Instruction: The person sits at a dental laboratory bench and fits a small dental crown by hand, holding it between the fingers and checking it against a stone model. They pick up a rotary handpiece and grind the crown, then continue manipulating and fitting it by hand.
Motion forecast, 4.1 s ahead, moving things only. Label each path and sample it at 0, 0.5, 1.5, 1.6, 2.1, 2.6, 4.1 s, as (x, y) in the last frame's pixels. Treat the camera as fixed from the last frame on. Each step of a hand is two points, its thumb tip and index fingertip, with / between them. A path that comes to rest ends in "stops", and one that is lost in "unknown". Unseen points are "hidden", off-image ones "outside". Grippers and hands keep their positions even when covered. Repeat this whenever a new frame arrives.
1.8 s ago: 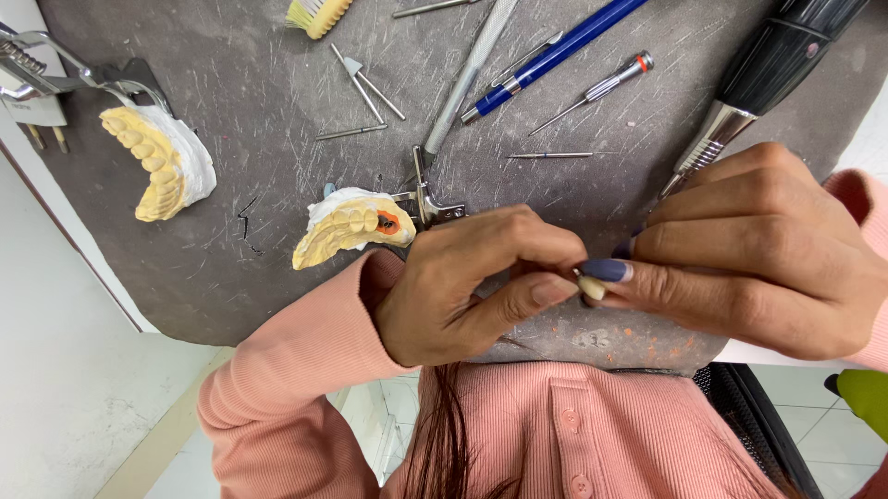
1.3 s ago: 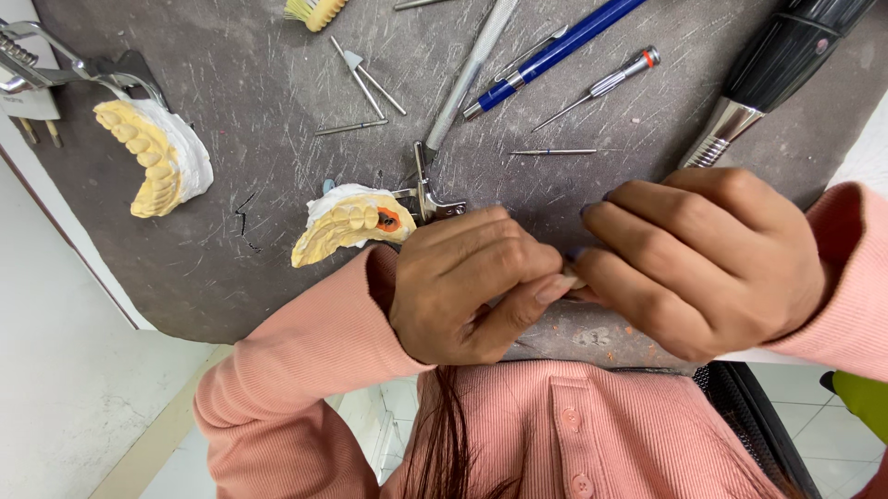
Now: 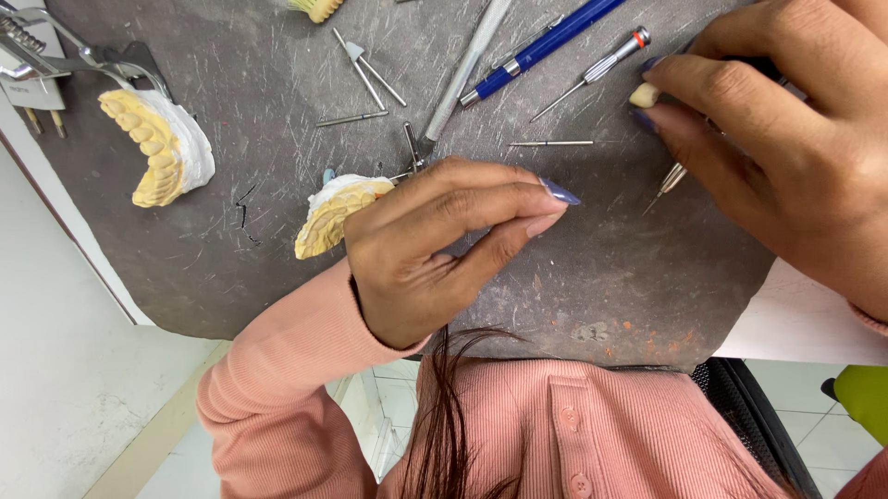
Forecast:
ivory dental crown: (644, 96) (602, 195) (630, 190) (620, 184) (600, 232) (596, 233) hidden
left hand: (535, 221)/(545, 194) (538, 242)/(537, 215) (543, 280)/(530, 230) (543, 280)/(525, 232) (535, 241)/(517, 203) (538, 242)/(515, 218) (514, 160)/(560, 108)
right hand: (668, 108)/(671, 78) (616, 218)/(606, 166) (655, 217)/(618, 165) (646, 213)/(616, 161) (629, 231)/(607, 205) (618, 235)/(605, 205) (670, 133)/(686, 101)

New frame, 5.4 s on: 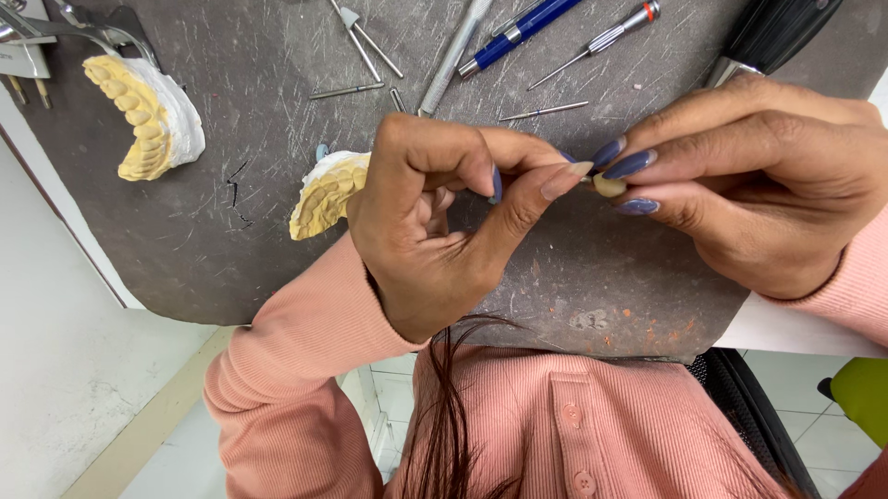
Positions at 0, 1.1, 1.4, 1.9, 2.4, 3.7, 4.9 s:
ivory dental crown: (609, 184) (609, 169) (717, 47) (692, 62) hidden hidden hidden
small metal implant abutment: (587, 177) (579, 114) (576, 96) (576, 156) (577, 211) (618, 245) hidden
left hand: (555, 179)/(481, 168) (561, 163)/(526, 132) (534, 149)/(535, 124) (561, 138)/(605, 81) (549, 192)/(530, 152) (579, 246)/(570, 160) (575, 253)/(567, 171)
right hand: (632, 187)/(643, 159) (635, 169)/(649, 147) (737, 75)/(757, 55) (722, 88)/(753, 52) (649, 209)/(662, 167) (621, 263)/(644, 219) (621, 281)/(641, 241)

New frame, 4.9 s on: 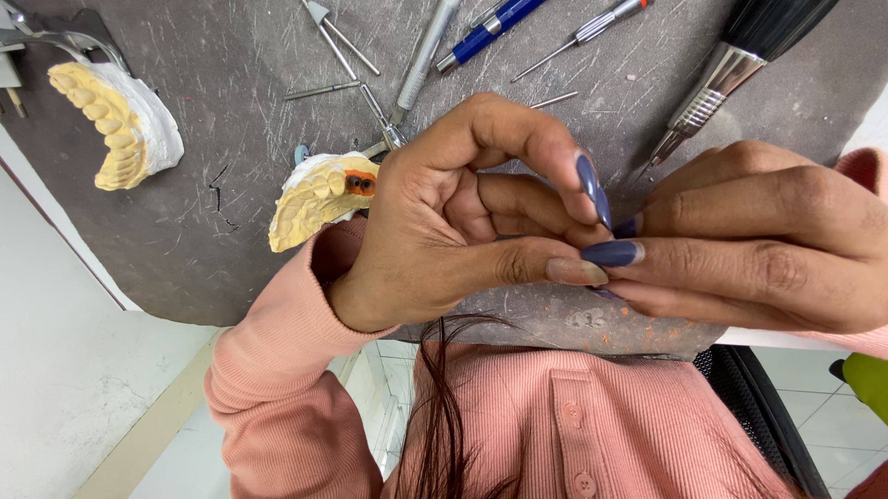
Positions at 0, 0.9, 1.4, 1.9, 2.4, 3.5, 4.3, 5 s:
left hand: (560, 263)/(549, 177) (555, 265)/(558, 177) (553, 271)/(565, 172) (562, 273)/(549, 177) (569, 281)/(547, 163) (557, 273)/(541, 160) (555, 256)/(518, 150) (552, 260)/(505, 174)
right hand: (610, 289)/(628, 252) (616, 301)/(632, 254) (640, 316)/(642, 263) (619, 301)/(638, 249) (610, 297)/(627, 252) (622, 289)/(627, 238) (622, 267)/(620, 217) (629, 253)/(621, 216)

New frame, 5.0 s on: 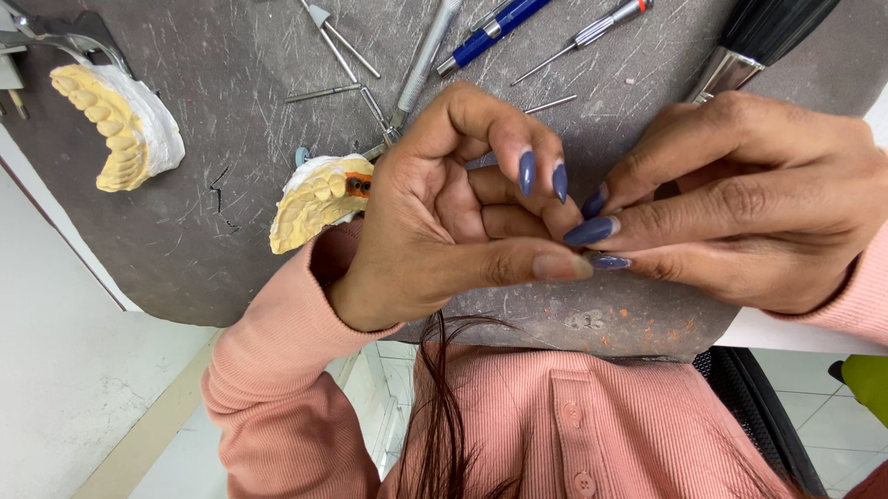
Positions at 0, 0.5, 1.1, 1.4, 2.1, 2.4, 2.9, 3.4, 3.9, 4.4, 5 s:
ivory dental crown: hidden hidden hidden hidden (613, 185) (608, 183) (608, 162) (617, 202) (604, 161) (605, 193) (597, 202)
small metal implant abutment: hidden (587, 238) (592, 237) (594, 237) (556, 222) (561, 204) (565, 200) (552, 192) (554, 192) (555, 193) (518, 204)
left hand: (552, 262)/(504, 176) (549, 248)/(490, 178) (551, 232)/(546, 211) (562, 250)/(555, 224) (529, 237)/(520, 213) (536, 225)/(527, 201) (540, 221)/(526, 211) (524, 212)/(516, 201) (521, 215)/(513, 204) (525, 217)/(517, 204) (495, 223)/(490, 197)
right hand: (628, 255)/(620, 218) (626, 242)/(618, 203) (641, 240)/(633, 201) (631, 238)/(627, 199) (645, 177)/(639, 157) (643, 181)/(633, 159) (645, 164)/(637, 136) (634, 209)/(636, 175) (625, 179)/(612, 130) (617, 197)/(614, 157) (617, 217)/(616, 168)

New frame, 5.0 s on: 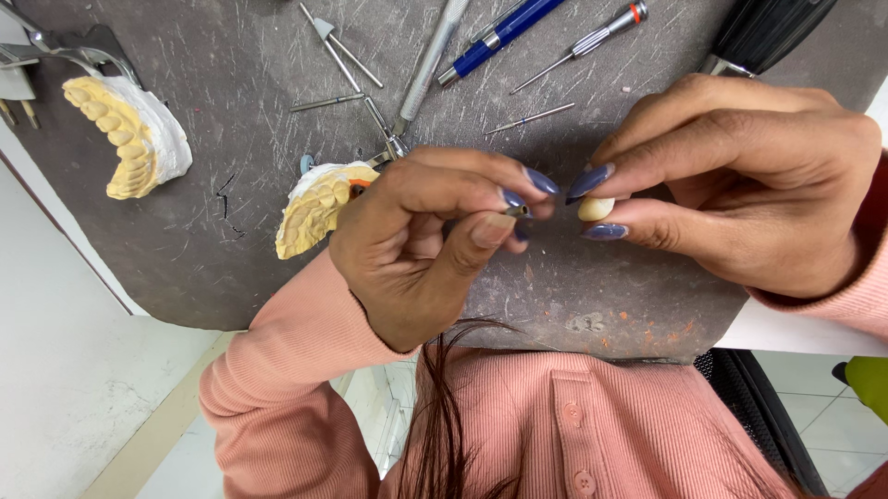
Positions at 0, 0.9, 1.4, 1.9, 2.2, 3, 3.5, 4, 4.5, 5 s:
ivory dental crown: (595, 208) (603, 220) (591, 203) (584, 208) (584, 211) (586, 207) (580, 227) (582, 235) (582, 227) (580, 213)
small metal implant abutment: (518, 211) (539, 204) (521, 190) (514, 210) (512, 214) (508, 221) (503, 255) (510, 271) (513, 265) (516, 239)
left hand: (496, 229)/(490, 204) (513, 220)/(513, 195) (495, 206)/(496, 188) (495, 224)/(489, 198) (494, 226)/(488, 193) (487, 233)/(483, 200) (487, 256)/(473, 235) (490, 271)/(479, 252) (494, 265)/(485, 246) (500, 242)/(489, 218)
right hand: (615, 222)/(614, 175) (607, 250)/(622, 196) (611, 227)/(614, 171) (601, 226)/(618, 169) (606, 229)/(623, 171) (609, 221)/(621, 163) (623, 220)/(618, 192) (614, 232)/(600, 199) (614, 232)/(612, 181) (611, 222)/(606, 185)

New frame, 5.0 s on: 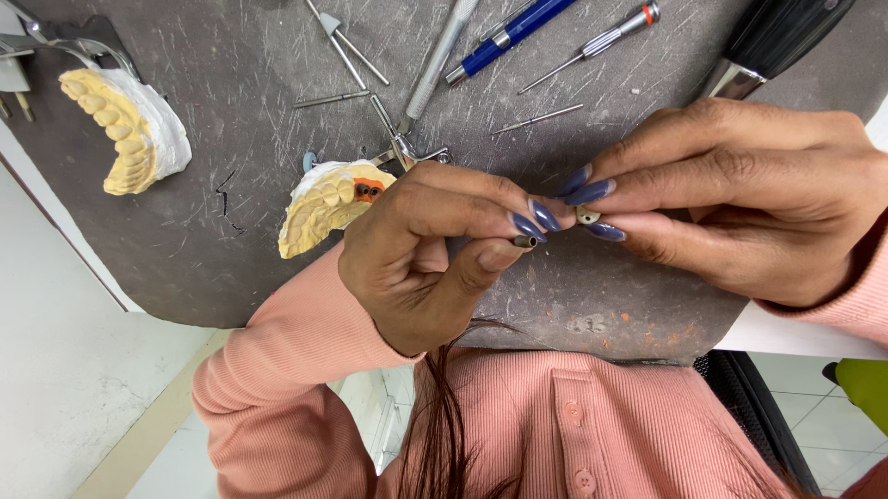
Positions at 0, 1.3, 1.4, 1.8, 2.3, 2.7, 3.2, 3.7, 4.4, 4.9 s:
ivory dental crown: (587, 215) (598, 225) (598, 218) (597, 207) (595, 208) (621, 226) (613, 240) (605, 243) (618, 259) (608, 277)
small metal implant abutment: (524, 241) (532, 244) (537, 245) (532, 246) (538, 245) (563, 232) (579, 237) (581, 238) (600, 271) (586, 277)
left hand: (508, 244)/(498, 220) (514, 251)/(507, 225) (517, 251)/(506, 225) (514, 251)/(504, 227) (519, 257)/(512, 228) (535, 246)/(527, 224) (559, 251)/(548, 229) (560, 249)/(545, 234) (575, 289)/(565, 255) (561, 284)/(550, 253)
right hand: (618, 225)/(615, 188) (616, 242)/(621, 199) (613, 238)/(619, 192) (620, 223)/(621, 185) (623, 228)/(620, 175) (635, 234)/(639, 196) (639, 244)/(635, 211) (631, 249)/(625, 208) (647, 259)/(639, 229) (653, 273)/(633, 239)

